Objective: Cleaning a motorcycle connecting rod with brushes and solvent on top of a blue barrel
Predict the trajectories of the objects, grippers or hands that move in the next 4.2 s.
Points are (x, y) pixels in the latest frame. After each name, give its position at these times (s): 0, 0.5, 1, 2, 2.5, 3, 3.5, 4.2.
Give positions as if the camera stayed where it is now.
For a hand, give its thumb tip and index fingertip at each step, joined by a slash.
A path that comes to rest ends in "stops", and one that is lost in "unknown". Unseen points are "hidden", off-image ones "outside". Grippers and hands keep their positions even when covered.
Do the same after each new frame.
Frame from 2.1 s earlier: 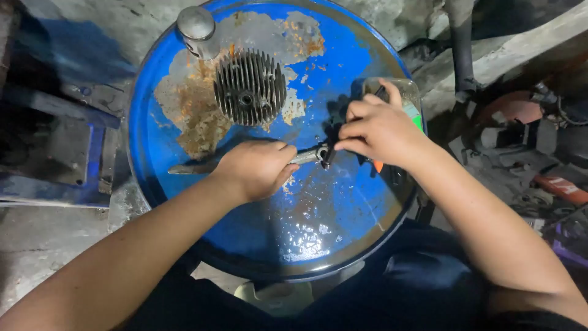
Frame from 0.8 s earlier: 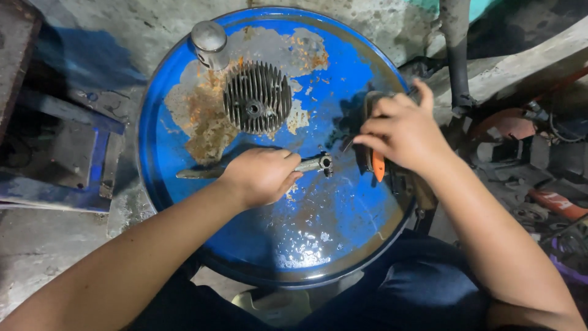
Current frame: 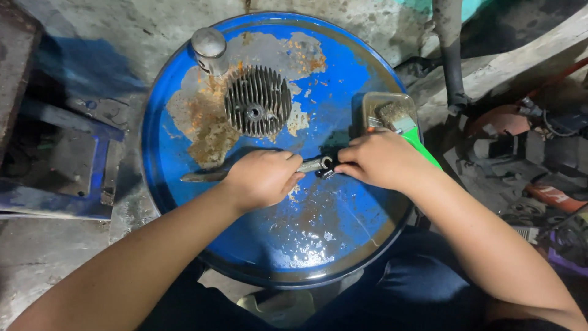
small black scrubbing brush: (331, 172) (327, 168) (331, 158) (330, 160) (330, 158) (326, 162) (333, 156) (331, 155)
right hand: (342, 170)/(343, 167) (325, 166)/(331, 162) (339, 152)/(344, 146) (335, 159)/(336, 155) (339, 151)/(339, 153) (335, 161)/(334, 158) (343, 151)/(342, 147) (340, 152)/(340, 149)

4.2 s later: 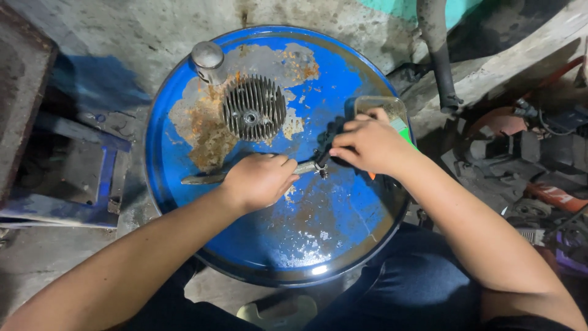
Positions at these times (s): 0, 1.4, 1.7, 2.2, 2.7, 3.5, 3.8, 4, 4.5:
small black scrubbing brush: (325, 156) (322, 164) (323, 163) (325, 162) (321, 166) (323, 164) (321, 165) (326, 161) (318, 170)
right hand: (334, 154)/(334, 150) (329, 163)/(329, 160) (331, 159)/(330, 156) (332, 160)/(331, 158) (328, 164)/(328, 162) (329, 160)/(330, 156) (330, 161)/(331, 158) (333, 157)/(333, 153) (326, 167)/(326, 164)

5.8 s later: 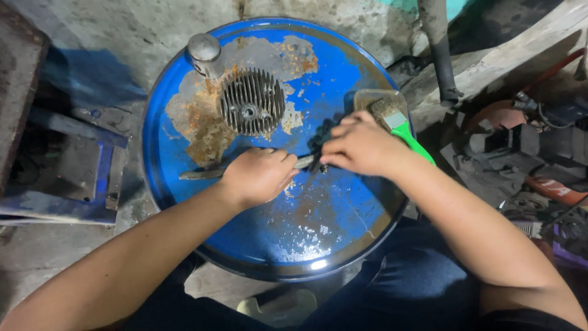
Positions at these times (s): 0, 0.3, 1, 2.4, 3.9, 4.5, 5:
long metal rod with ring end: (302, 163) (302, 163) (301, 163) (302, 162) (301, 155) (299, 151) (298, 146)
small black scrubbing brush: (316, 165) (315, 166) (312, 170) (335, 147) (368, 129) (309, 139) (311, 137)
left hand: (295, 173)/(289, 167) (294, 173)/(289, 168) (294, 173)/(290, 169) (295, 173)/(285, 171) (293, 153)/(293, 167) (295, 150)/(301, 171) (292, 147)/(305, 168)
right hand: (320, 162)/(321, 159) (322, 160)/(322, 158) (315, 162)/(317, 156) (344, 141)/(346, 135) (379, 127)/(391, 120) (321, 142)/(327, 143) (318, 143)/(328, 149)

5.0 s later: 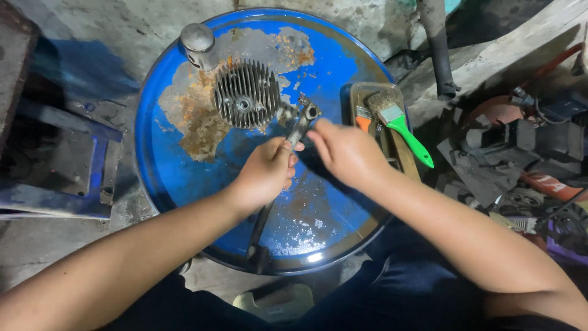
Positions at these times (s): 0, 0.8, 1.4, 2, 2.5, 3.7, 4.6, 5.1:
long metal rod with ring end: (292, 140) (289, 142) (295, 153) (294, 156) (288, 166) stops
small black scrubbing brush: (306, 131) (308, 122) (296, 134) (324, 130) (313, 155) (301, 161) (298, 165) (305, 157)
left hand: (286, 140)/(299, 161) (281, 141)/(298, 151) (292, 148)/(306, 161) (284, 160)/(286, 170) (276, 172)/(277, 183) (283, 168)/(278, 174) (280, 168)/(275, 173) (278, 166)/(277, 172)
right hand: (313, 136)/(324, 143) (322, 132)/(331, 137) (306, 140)/(321, 144) (337, 127)/(346, 131) (323, 147)/(324, 142) (308, 147)/(307, 148) (306, 158)/(311, 157) (310, 150)/(312, 143)

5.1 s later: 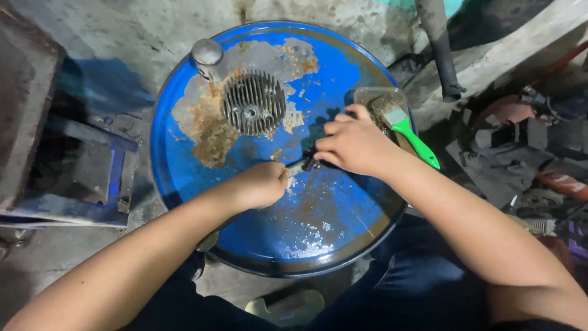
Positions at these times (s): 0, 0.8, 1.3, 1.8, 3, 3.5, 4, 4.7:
small black scrubbing brush: (311, 163) (323, 159) (311, 155) (320, 141) (383, 128) (335, 140) (309, 158) (327, 145)
left hand: (285, 172)/(284, 178) (284, 173)/(285, 190) (288, 180)/(283, 192) (288, 177)/(282, 187) (286, 176)/(281, 189) (286, 178)/(280, 191) (286, 178)/(280, 191) (286, 184)/(279, 196)
right hand: (316, 155)/(318, 149) (325, 151)/(332, 143) (318, 149)/(323, 144) (329, 133)/(333, 131) (391, 136)/(390, 129) (345, 137)/(350, 136) (317, 155)/(323, 155) (340, 140)/(342, 140)

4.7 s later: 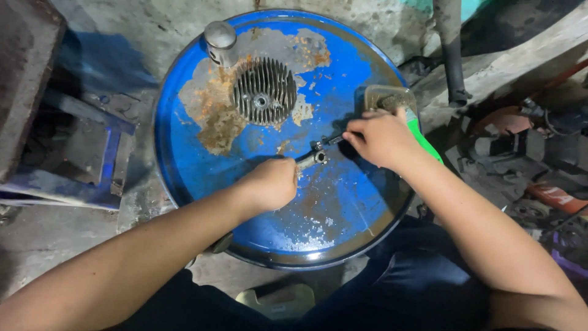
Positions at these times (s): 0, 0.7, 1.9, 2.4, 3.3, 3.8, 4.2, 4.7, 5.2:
long metal rod with ring end: (303, 164) (302, 165) (306, 158) (307, 149) (308, 145) (309, 145) (310, 146) (310, 147) (305, 148)
small black scrubbing brush: (334, 140) (329, 139) (345, 123) (339, 130) (347, 129) (338, 140) (331, 145) (345, 133) (395, 119)
left hand: (293, 176)/(283, 187) (294, 172)/(283, 186) (298, 165)/(291, 181) (310, 164)/(299, 164) (303, 166)/(297, 160) (302, 167)/(297, 162) (301, 166)/(296, 162) (300, 166)/(295, 167) (294, 165)/(289, 169)
right hand: (348, 135)/(349, 136) (341, 134)/(346, 136) (361, 119)/(364, 128) (351, 127)/(361, 131) (355, 122)/(370, 121) (345, 134)/(360, 132) (338, 138)/(354, 136) (354, 128)/(366, 124) (401, 116)/(404, 113)

